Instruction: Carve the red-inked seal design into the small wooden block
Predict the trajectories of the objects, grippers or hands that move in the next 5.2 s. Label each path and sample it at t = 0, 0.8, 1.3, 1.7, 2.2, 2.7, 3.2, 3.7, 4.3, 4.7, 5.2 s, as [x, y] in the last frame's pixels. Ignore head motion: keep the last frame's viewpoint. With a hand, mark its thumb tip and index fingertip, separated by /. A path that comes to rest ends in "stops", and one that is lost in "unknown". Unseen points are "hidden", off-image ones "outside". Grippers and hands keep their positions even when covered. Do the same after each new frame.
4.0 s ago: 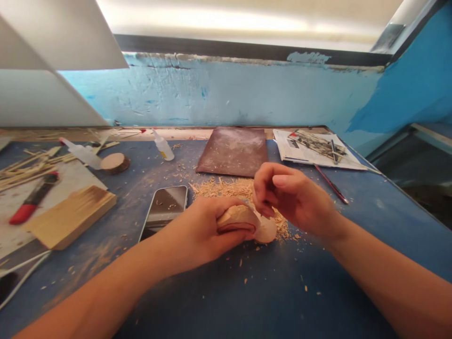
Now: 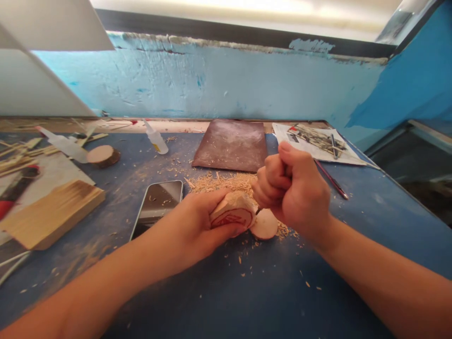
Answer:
wooden block with red seal design: [234, 212] [235, 214] [235, 213] [234, 211] [234, 218] [236, 219] [238, 220] [235, 214] [236, 216] [236, 220] [241, 219]
wooden-handled carving chisel: [265, 195] [268, 193] [269, 195] [263, 199] [265, 196] [268, 201] [267, 204] [270, 193] [266, 196] [257, 201] [263, 202]
left hand: [250, 228]/[248, 225] [248, 228]/[249, 224] [248, 227]/[247, 224] [246, 227]/[245, 224] [249, 225]/[240, 202] [245, 225]/[241, 198] [246, 227]/[245, 199] [247, 224]/[238, 199] [245, 222]/[235, 202] [246, 223]/[237, 206] [251, 226]/[240, 211]
right hand: [285, 128]/[302, 182] [277, 137]/[295, 186] [281, 142]/[296, 189] [277, 148]/[287, 196] [282, 148]/[293, 192] [266, 130]/[283, 183] [265, 136]/[290, 192] [282, 136]/[297, 186] [264, 150]/[294, 209] [268, 140]/[295, 204] [271, 141]/[295, 201]

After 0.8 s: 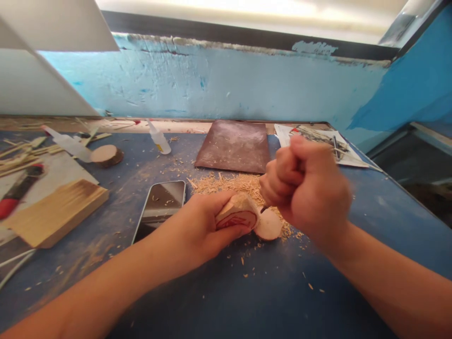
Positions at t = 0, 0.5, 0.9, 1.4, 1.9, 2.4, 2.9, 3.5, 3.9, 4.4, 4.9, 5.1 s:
wooden-handled carving chisel: [272, 193] [273, 196] [267, 199] [269, 197] [273, 201] [272, 205] [274, 193] [272, 196] [262, 201] [269, 203] stops
left hand: [251, 228]/[251, 224] [251, 227]/[249, 224] [249, 227]/[248, 224] [252, 225]/[242, 202] [248, 225]/[244, 198] [249, 227]/[247, 199] [250, 224]/[240, 199] [248, 222]/[238, 202] [249, 224]/[240, 206] [253, 226]/[242, 211] [252, 227]/[243, 214] [251, 229]/[243, 216]
right hand: [282, 138]/[300, 187] [285, 143]/[300, 190] [281, 149]/[291, 196] [287, 148]/[297, 193] [272, 131]/[288, 184] [271, 137]/[295, 193] [287, 136]/[301, 187] [271, 150]/[299, 210] [275, 141]/[300, 205] [277, 142]/[300, 202] [277, 150]/[297, 210] [278, 148]/[300, 208]

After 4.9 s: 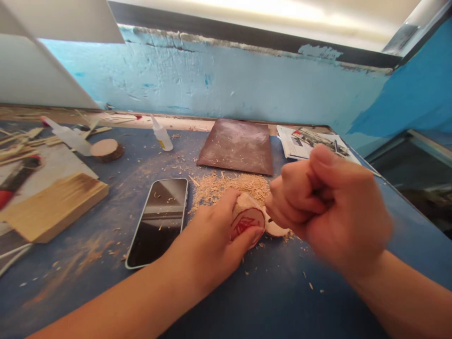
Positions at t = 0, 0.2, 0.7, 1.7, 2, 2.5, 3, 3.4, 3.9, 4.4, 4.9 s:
wooden-handled carving chisel: [282, 204] [281, 205] [289, 206] [280, 208] [278, 208] [282, 201] [297, 198] [283, 201] [286, 203] [283, 202] [282, 202]
left hand: [255, 228]/[247, 215] [254, 229]/[247, 216] [255, 231]/[247, 214] [256, 229]/[250, 215] [254, 229]/[247, 214] [252, 236]/[255, 226] stops
right hand: [288, 153]/[306, 212] [290, 151]/[309, 211] [297, 151]/[323, 209] [287, 157]/[311, 213] [284, 160]/[312, 215] [295, 152]/[310, 188] [332, 131]/[349, 184] [307, 134]/[324, 185] [318, 131]/[336, 180] [305, 134]/[324, 182] [305, 140]/[324, 184]

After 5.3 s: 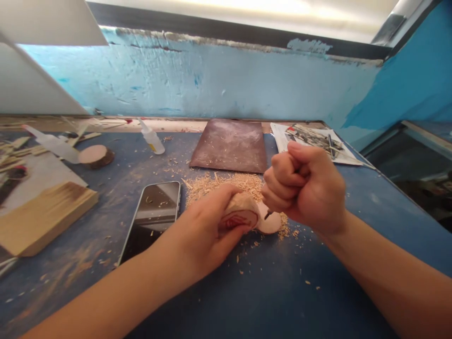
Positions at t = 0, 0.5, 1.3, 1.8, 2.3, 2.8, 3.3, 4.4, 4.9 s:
wooden-handled carving chisel: [275, 201] [274, 202] [287, 196] [283, 198] [288, 191] [285, 194] [281, 196] [276, 199] [285, 199]
left hand: [243, 225]/[244, 206] [250, 231]/[240, 191] [239, 206]/[243, 189] [242, 218]/[245, 204] [252, 220]/[251, 209] [250, 222]/[252, 212] [250, 222]/[253, 211] [249, 221]/[253, 211] [250, 222]/[253, 217]
right hand: [282, 148]/[302, 187] [282, 149]/[300, 188] [309, 126]/[320, 178] [314, 122]/[321, 182] [318, 103]/[333, 172] [296, 123]/[318, 187] [297, 125]/[316, 182] [301, 125]/[320, 178] [302, 129]/[325, 175]

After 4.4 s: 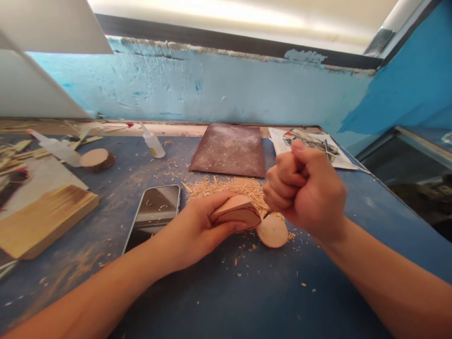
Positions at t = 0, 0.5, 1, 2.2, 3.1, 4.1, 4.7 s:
wooden block with red seal design: [237, 213] [237, 213] [235, 222] [236, 215] [239, 216] [238, 215] [237, 212]
wooden-handled carving chisel: [274, 202] [283, 202] [274, 205] [277, 208] [285, 193] [281, 193] [275, 199]
left hand: [248, 224]/[252, 213] [249, 224]/[252, 220] [243, 216]/[240, 193] [251, 224]/[251, 211] [254, 228]/[257, 219] [256, 225]/[255, 220] [254, 224]/[253, 221]
right hand: [297, 133]/[315, 183] [298, 136]/[320, 179] [287, 151]/[300, 192] [286, 160]/[291, 204] [299, 136]/[312, 183] [287, 139]/[302, 181] [293, 141]/[305, 185]

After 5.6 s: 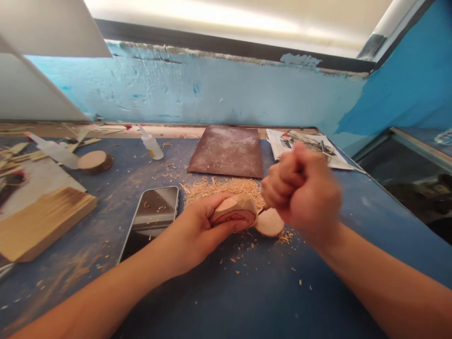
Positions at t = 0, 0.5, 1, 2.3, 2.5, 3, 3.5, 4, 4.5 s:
wooden block with red seal design: [234, 213] [234, 213] [230, 213] [224, 220] [221, 217] [216, 240] [220, 228] [221, 232] [208, 211]
wooden-handled carving chisel: [271, 198] [268, 200] [278, 197] [276, 206] [278, 198] [257, 220] [243, 198] [251, 201] [254, 210]
round wood slice: [270, 222] [270, 222] [274, 226] [254, 234] stops
left hand: [250, 222]/[251, 215] [248, 222]/[249, 215] [243, 221]/[240, 210] [243, 231]/[236, 224] [243, 226]/[233, 203] [248, 248]/[249, 240] [243, 241]/[237, 186] [257, 277]/[242, 184] [240, 223]/[216, 183]
right hand: [296, 135]/[306, 186] [288, 140]/[302, 188] [274, 149]/[293, 183] [281, 156]/[293, 177] [287, 160]/[293, 166] [265, 176]/[262, 187] [232, 191]/[230, 200] [240, 204]/[243, 214] [246, 221]/[236, 206]

